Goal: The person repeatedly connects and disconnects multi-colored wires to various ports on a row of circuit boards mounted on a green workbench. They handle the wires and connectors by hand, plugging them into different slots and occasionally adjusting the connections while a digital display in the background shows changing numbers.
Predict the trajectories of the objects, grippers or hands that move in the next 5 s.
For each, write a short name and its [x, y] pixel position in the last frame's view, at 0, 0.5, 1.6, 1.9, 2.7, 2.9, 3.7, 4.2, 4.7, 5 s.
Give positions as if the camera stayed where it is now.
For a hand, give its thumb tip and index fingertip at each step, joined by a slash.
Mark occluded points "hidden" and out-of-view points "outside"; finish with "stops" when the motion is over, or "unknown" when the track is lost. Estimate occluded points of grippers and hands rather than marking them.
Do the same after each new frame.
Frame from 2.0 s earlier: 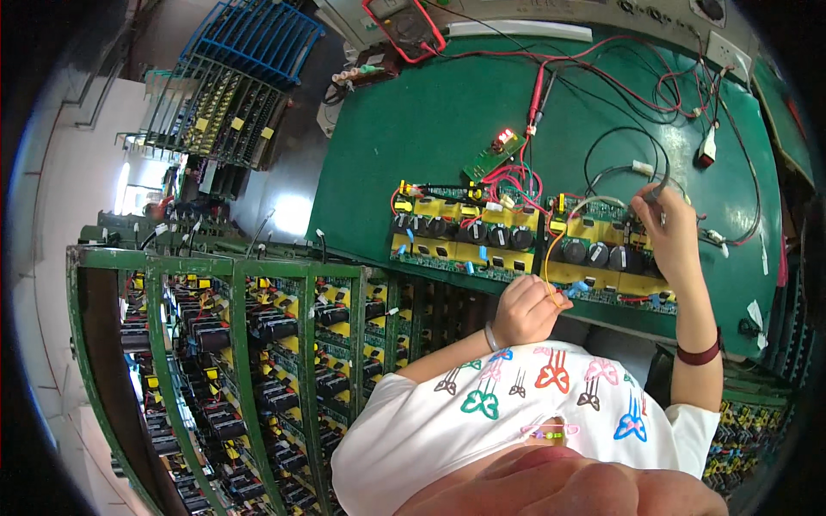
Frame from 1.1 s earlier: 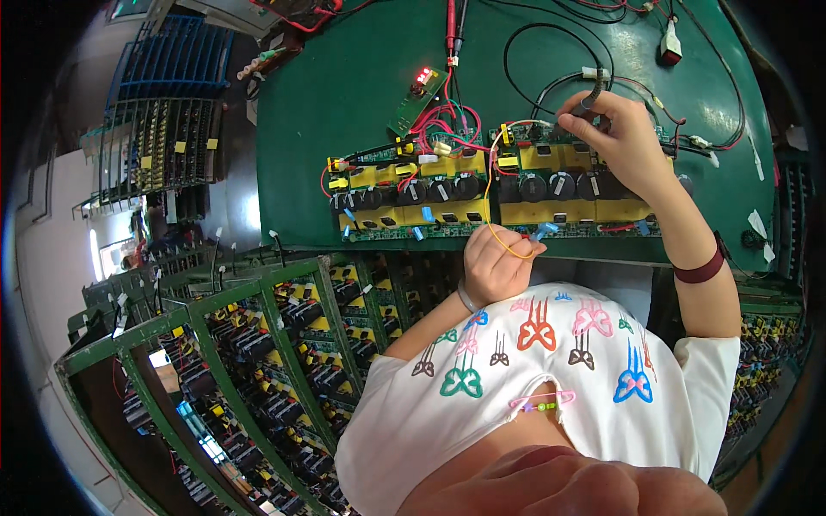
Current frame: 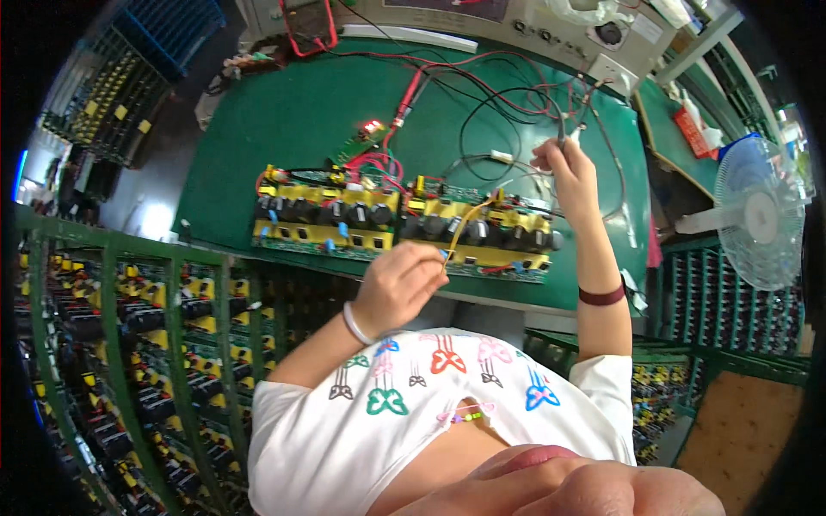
small green display board with pink wires: [360, 141] [360, 141] [360, 141] [360, 141] [360, 141] [360, 141] [327, 137] [324, 139] [322, 130] [321, 132]
black test cable with white socket: [502, 157] [502, 157] [505, 155] [505, 141] [498, 141] [499, 146] [503, 165] stops
left hand: [445, 279]/[438, 272] [502, 250]/[497, 242] [383, 195]/[387, 177] [398, 192]/[408, 176] [406, 184]/[425, 175] [407, 186]/[422, 175] [310, 182]/[307, 178] [285, 144]/[291, 135] [286, 142]/[306, 138] [281, 131]/[299, 115]
right hand: [549, 142]/[542, 147] [560, 147]/[566, 133] [507, 157]/[503, 142] [506, 147]/[506, 143] [491, 153]/[492, 127] [483, 154]/[486, 127] [390, 238]/[389, 218] [358, 176]/[347, 162] [341, 171]/[327, 151] [348, 173]/[333, 160]

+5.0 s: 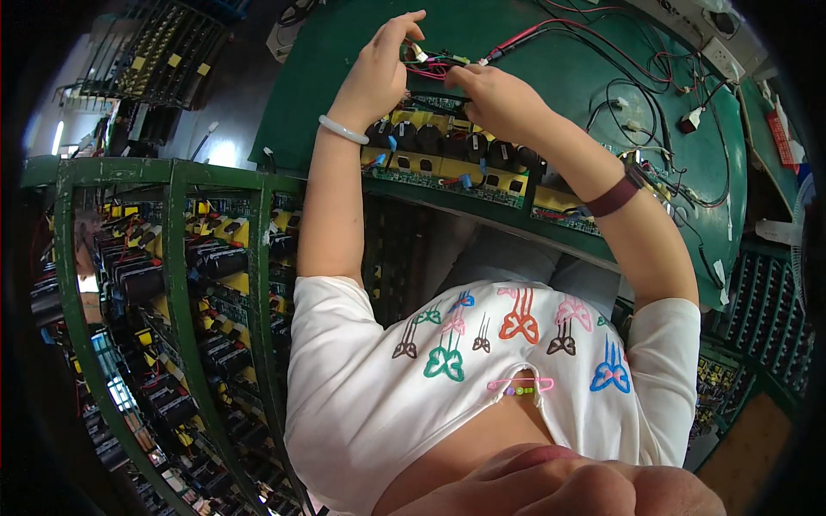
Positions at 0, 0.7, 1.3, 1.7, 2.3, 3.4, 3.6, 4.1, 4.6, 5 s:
black test cable with white socket: [632, 125] [632, 125] [632, 125] [632, 125] [632, 125] [632, 125] [632, 125] [632, 125] [640, 114] [646, 106]
black board lead with white plug: [467, 80] [560, 115] [541, 140] [538, 138] [546, 142] [569, 150] [568, 149] [555, 116] [549, 97] [555, 93]
left hand: [401, 51]/[425, 35] [448, 93]/[458, 86] [450, 89]/[454, 83] [435, 89]/[440, 84] [434, 106]/[439, 103] [457, 115]/[445, 108] [456, 114]/[446, 108] [460, 106]/[458, 85] [542, 109]/[551, 98] [544, 110]/[550, 98]
right hand: [473, 105]/[456, 90] [521, 107]/[524, 117] [516, 120]/[520, 124] [516, 118]/[514, 122] [517, 119]/[517, 119] [527, 123]/[527, 124] [526, 123]/[525, 124] [526, 111]/[534, 107] [600, 122]/[594, 112] [647, 117]/[642, 111]

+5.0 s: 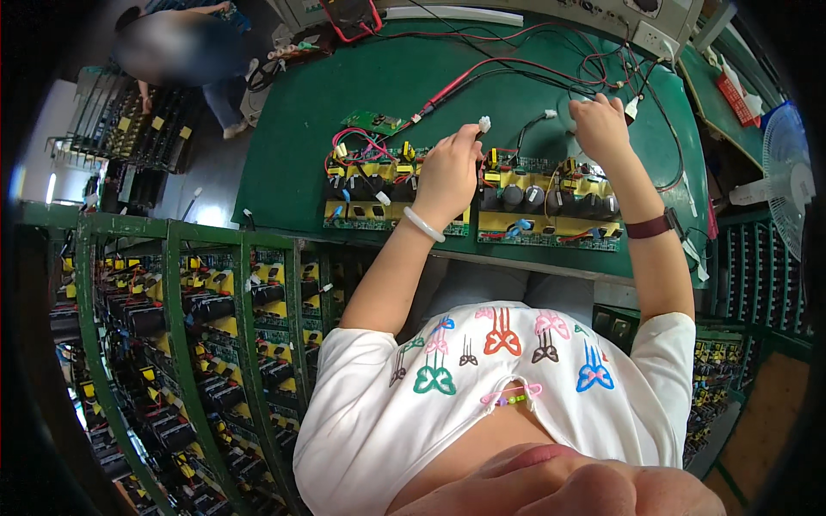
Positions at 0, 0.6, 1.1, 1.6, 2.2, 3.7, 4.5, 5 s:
black test cable with white socket: [581, 114] [524, 75] [508, 118] [512, 126] [516, 132] [515, 149] [517, 126] [517, 126]
black board lead with white plug: [484, 124] [457, 105] [494, 123] [495, 127] [497, 132] [503, 148] [503, 122] [507, 126]
left hand: [476, 141]/[481, 129] [465, 115]/[470, 97] [494, 134]/[490, 124] [495, 136]/[496, 122] [497, 142]/[496, 128] [503, 159]/[499, 146] [486, 145]/[486, 120] [541, 196]/[543, 177]
right hand: [585, 123]/[580, 120] [520, 82]/[515, 68] [514, 124]/[512, 108] [517, 135]/[516, 118] [522, 144]/[524, 123] [520, 155]/[514, 139] [616, 117]/[619, 103] [589, 138]/[609, 119]

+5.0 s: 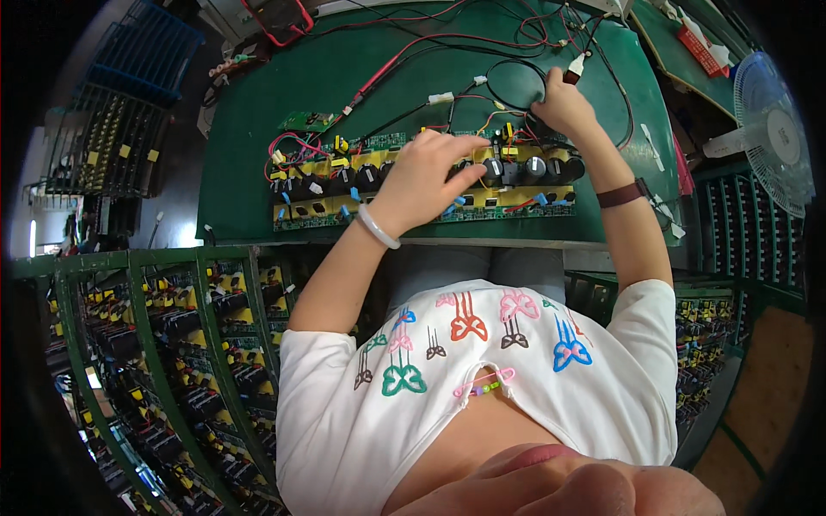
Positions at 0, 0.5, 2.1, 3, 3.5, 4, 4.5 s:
gray test probe with yellow ground lead: hidden [560, 63] [410, 237] [408, 242] [409, 242] [425, 250] [427, 252]
left hand: [478, 169]/[478, 149] [446, 203]/[455, 152] [359, 230]/[348, 232] [361, 228]/[353, 226] [361, 227]/[354, 226] [361, 226]/[355, 230] [359, 225]/[350, 233]
right hand: [535, 102]/[555, 80] [563, 47]/[545, 33] [395, 239]/[393, 226] [395, 239]/[390, 226] [397, 241]/[390, 227] [414, 243]/[408, 234] [414, 241]/[410, 231]

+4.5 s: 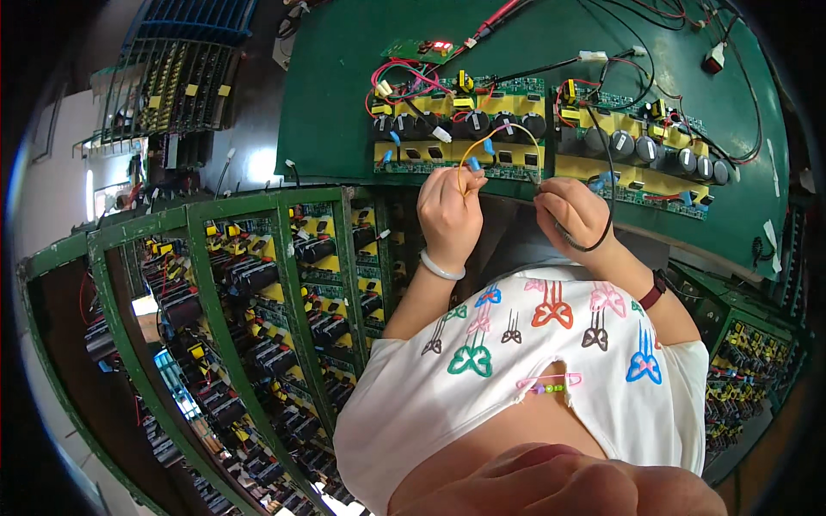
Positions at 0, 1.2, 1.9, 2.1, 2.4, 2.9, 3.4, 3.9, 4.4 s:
gray test probe with yellow ground lead: [555, 222] [588, 88] [570, 62] [570, 61] [569, 66] [550, 57] [543, 67] stops
right hand: [541, 206]/[543, 197] [570, 94]/[575, 81] [550, 75]/[563, 61] [550, 75]/[561, 62] [552, 76]/[564, 60] [532, 71]/[543, 55] [519, 81]/[532, 67] stops

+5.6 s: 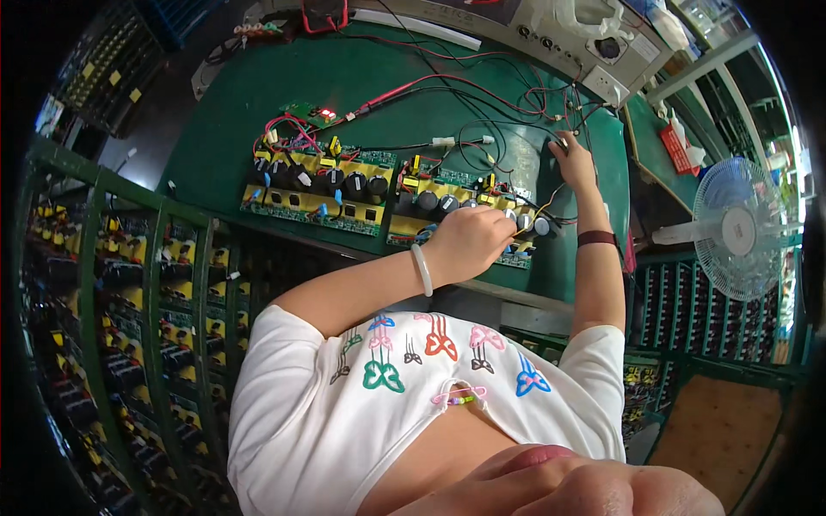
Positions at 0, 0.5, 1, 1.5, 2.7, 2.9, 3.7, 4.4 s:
black test cable with white socket: [448, 141] [445, 141] [443, 142] [442, 130] hidden hidden hidden [473, 140]
left hand: [506, 243]/[507, 235] [480, 167]/[479, 160] [416, 147]/[418, 131] [438, 143]/[432, 134] [299, 189]/[314, 167] [308, 196]/[316, 178] [311, 202]/[314, 180] [330, 147]/[321, 145]
right hand: [550, 141]/[557, 129] [565, 114]/[575, 105] [454, 130]/[454, 122] [451, 137]/[451, 131] [343, 132]/[340, 117] [313, 147]/[319, 133] [324, 141]/[332, 135] [349, 202]/[343, 173]

